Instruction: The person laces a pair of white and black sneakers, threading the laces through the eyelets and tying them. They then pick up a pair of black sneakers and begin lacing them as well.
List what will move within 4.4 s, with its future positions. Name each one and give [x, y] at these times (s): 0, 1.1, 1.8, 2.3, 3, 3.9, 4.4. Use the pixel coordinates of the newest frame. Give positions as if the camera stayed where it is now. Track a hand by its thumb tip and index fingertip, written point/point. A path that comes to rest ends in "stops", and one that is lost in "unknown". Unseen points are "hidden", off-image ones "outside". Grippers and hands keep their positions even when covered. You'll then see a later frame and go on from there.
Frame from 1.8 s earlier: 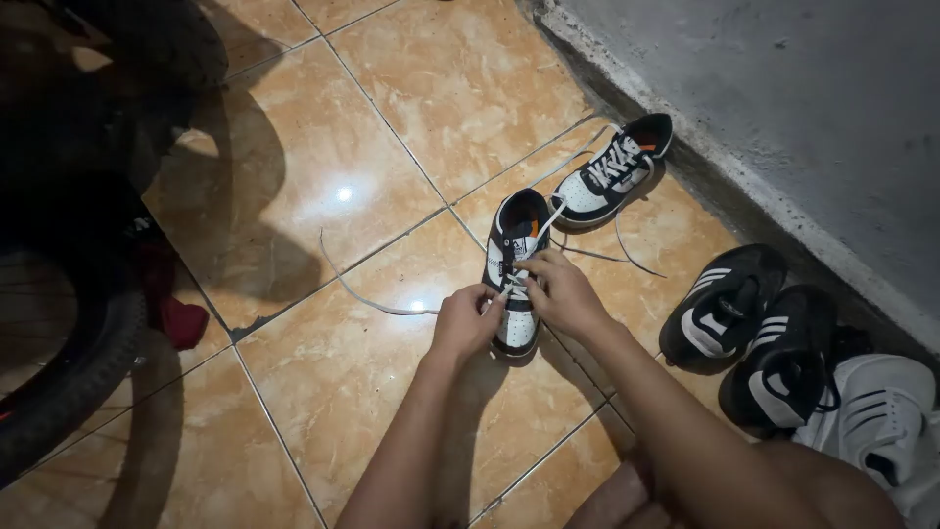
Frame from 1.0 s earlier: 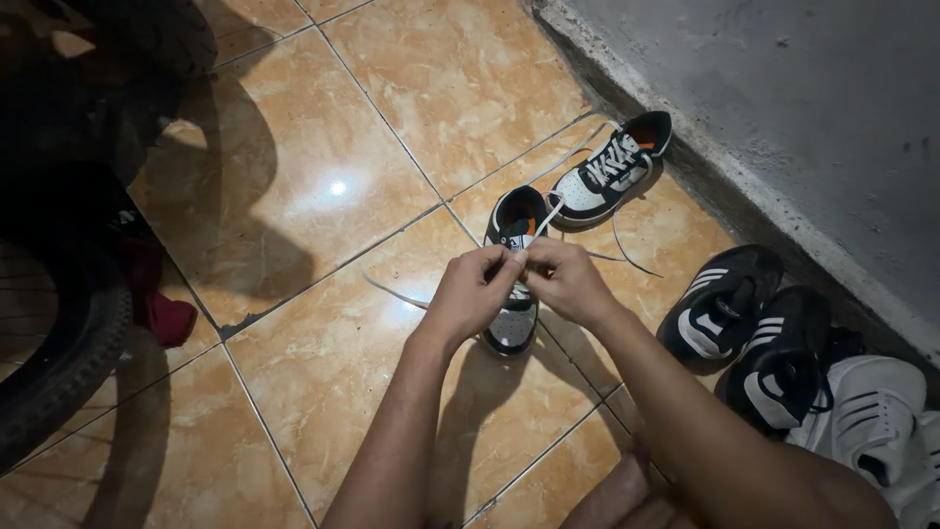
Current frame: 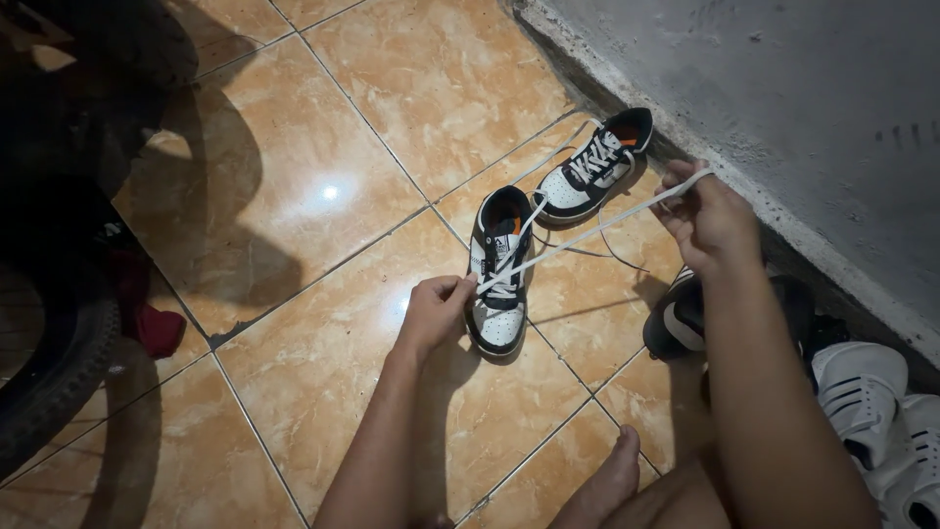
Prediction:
white shoelace: [536, 260] [512, 269] [512, 272] [509, 271] [488, 275] [497, 274] [480, 272]
left hand: [473, 279]/[473, 303] [505, 292]/[503, 271] [500, 282]/[503, 270] [505, 280]/[503, 276] [326, 235]/[336, 232] [497, 275]/[494, 272] [393, 245]/[392, 250]
right hand: [703, 163]/[675, 169] [536, 276]/[536, 288] [524, 290]/[527, 295] [516, 277]/[524, 256] [518, 279]/[515, 262] stops

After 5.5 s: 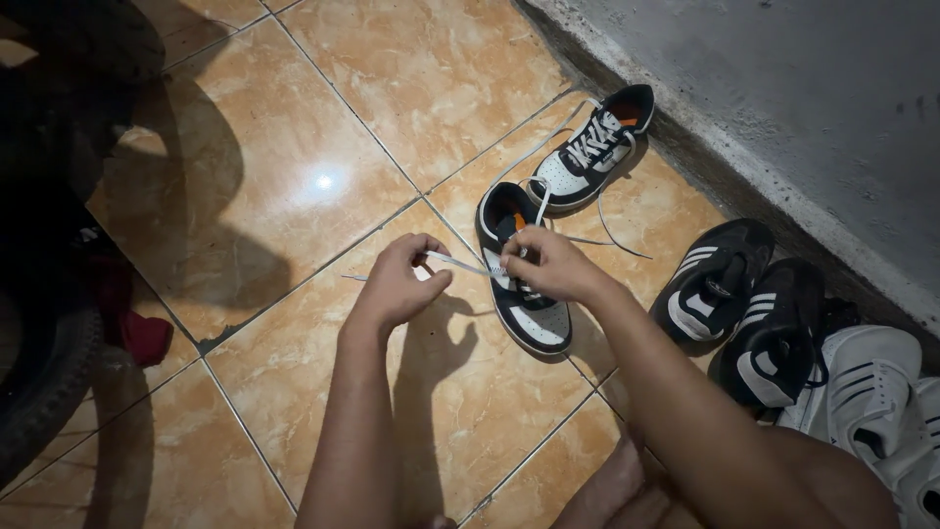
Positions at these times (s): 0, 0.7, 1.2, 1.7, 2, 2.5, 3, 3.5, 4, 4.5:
white and black sneaker: [520, 273] [521, 271] [521, 271] [518, 273] [498, 283] stops
white shoelace: [485, 270] [491, 237] [490, 260] [501, 296] [494, 293] [493, 295] [492, 296] [491, 296] [498, 288] [508, 262]
left hand: [450, 272]/[444, 257] [368, 266]/[365, 264] [317, 277]/[337, 293] [468, 271]/[468, 275] [478, 270]/[474, 281] [469, 269]/[466, 279] [472, 267]/[469, 278] [474, 273]/[472, 280] [485, 280]/[486, 249] [473, 280]/[481, 251]
right hand: [497, 267]/[499, 265] [543, 222]/[538, 233] [558, 235]/[548, 247] [507, 263]/[513, 262] [499, 270]/[487, 270] [495, 275]/[485, 269] [493, 275]/[484, 275] [491, 280]/[486, 274] [502, 270]/[497, 259] [587, 201]/[586, 198]

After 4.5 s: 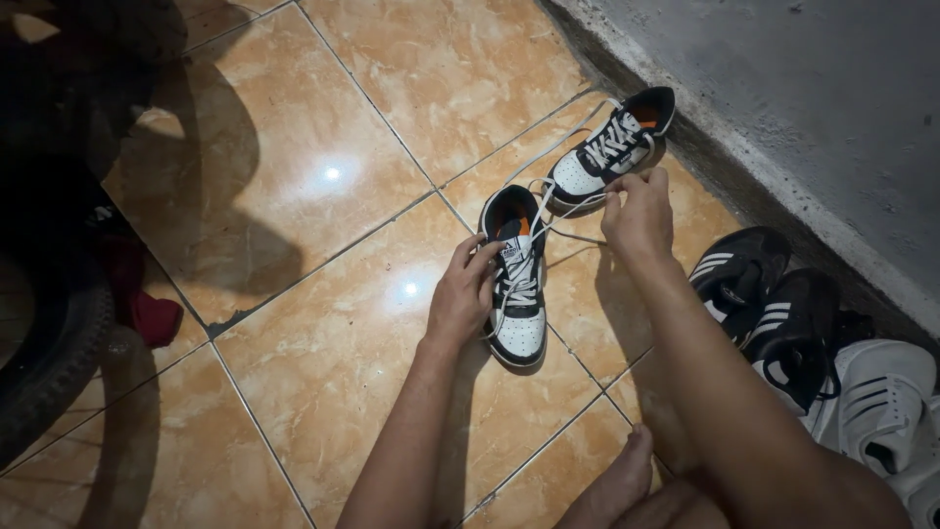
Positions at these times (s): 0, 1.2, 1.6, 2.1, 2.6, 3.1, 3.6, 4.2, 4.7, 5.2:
white shoelace: [524, 257] [518, 275] [528, 258] [524, 265] [516, 270] [521, 269] [532, 253] [555, 238] [577, 274] [560, 270]
left hand: [490, 273]/[500, 244] [473, 278]/[502, 242] [478, 274]/[501, 243] [507, 269]/[501, 245] [494, 269]/[501, 246] [492, 268]/[500, 245] [498, 266]/[502, 243] [537, 262]/[530, 257] [542, 294]/[533, 292] [537, 273]/[527, 266]
right hand: [609, 199]/[609, 196] [515, 275]/[511, 254] [562, 210]/[564, 206] [529, 254]/[533, 242] [528, 278]/[524, 264] [536, 267]/[537, 250] [566, 233]/[574, 222] [619, 198]/[613, 211] [677, 170]/[678, 167] [601, 238]/[592, 238]

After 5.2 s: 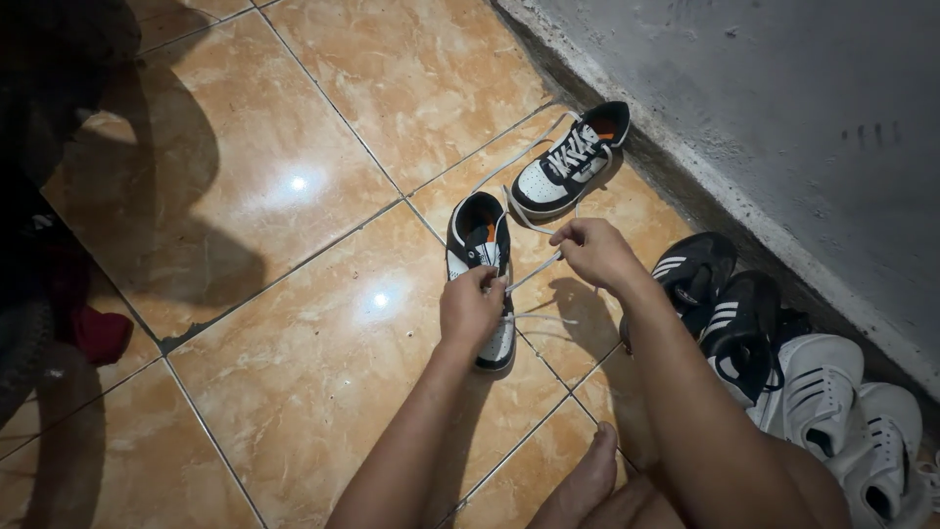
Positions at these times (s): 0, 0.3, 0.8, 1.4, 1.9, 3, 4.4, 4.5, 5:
white shoelace: [526, 276] [510, 283] [507, 287] [507, 290] [507, 277] [498, 268] [490, 279] [488, 280] [479, 272]
left hand: [503, 279]/[494, 272] [498, 281]/[495, 280] [498, 282]/[496, 277] [498, 279]/[496, 272] [498, 279]/[498, 274] [493, 269]/[491, 270] [480, 283]/[477, 272] [474, 273]/[472, 266] [443, 252]/[428, 262]
right hand: [563, 245]/[555, 244] [531, 276]/[526, 262] [521, 288]/[516, 278] [518, 297]/[514, 283] [518, 264]/[522, 265] [504, 259]/[517, 270] [508, 263]/[517, 269] [508, 263]/[517, 271] [508, 262]/[506, 240]

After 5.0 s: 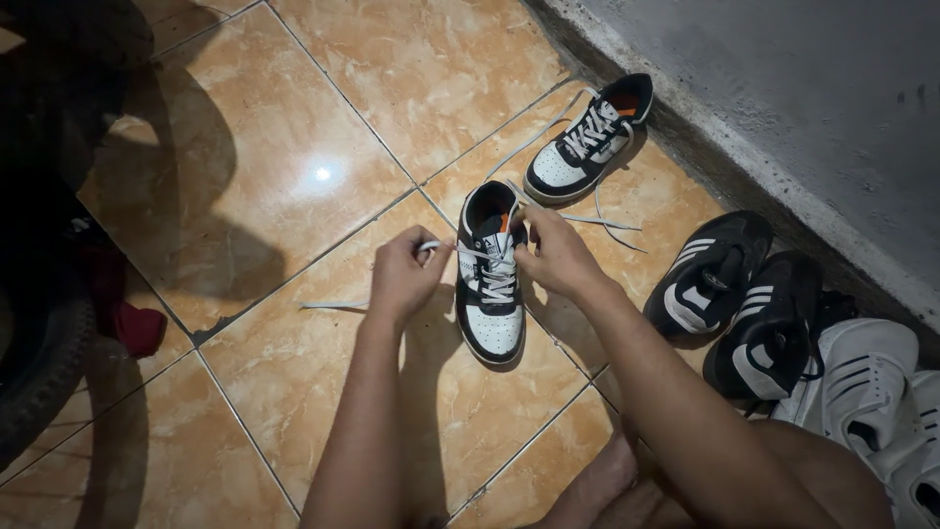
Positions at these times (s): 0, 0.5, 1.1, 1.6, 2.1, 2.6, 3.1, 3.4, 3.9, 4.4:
white shoelace: [488, 262] [481, 233] [496, 252] [486, 236] [473, 294] [474, 285] [483, 288] [484, 288] [482, 286] [498, 266]
left hand: [451, 243]/[437, 254] [442, 239]/[431, 241] [418, 250]/[412, 220] [419, 246]/[415, 238] [386, 249]/[392, 245] [447, 252]/[447, 244] [463, 262]/[461, 260] [460, 261]/[457, 262] [468, 261]/[464, 258] [478, 273]/[476, 243]
right hand: [518, 251]/[516, 228] [511, 228]/[508, 241] [526, 206]/[526, 226] [515, 223]/[514, 237] [494, 240]/[489, 250] [477, 261]/[484, 253] [488, 255]/[485, 252] [485, 255]/[480, 257] [483, 261]/[478, 259] [536, 228]/[532, 218]

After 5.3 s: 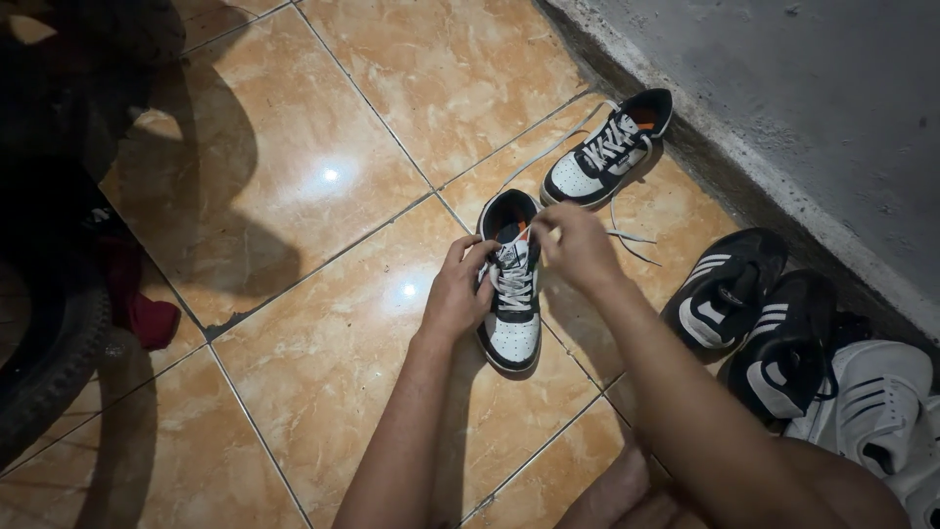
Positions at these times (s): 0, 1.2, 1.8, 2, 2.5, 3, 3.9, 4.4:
white shoelace: [515, 264] [528, 241] [524, 227] [528, 223] [514, 236] [517, 253] [549, 244] [534, 228]
left hand: [493, 274]/[496, 243] [500, 282]/[494, 242] [511, 278]/[498, 244] [522, 281]/[516, 250] [509, 275]/[475, 221] [509, 285]/[499, 228] [553, 262]/[543, 261] [479, 208]/[489, 227]
right hand: [535, 229]/[537, 221] [584, 206]/[590, 205] [560, 181]/[545, 143] [556, 188]/[545, 122] [550, 184]/[536, 134] [538, 237]/[526, 230] [582, 214]/[584, 222] [619, 243]/[627, 247]

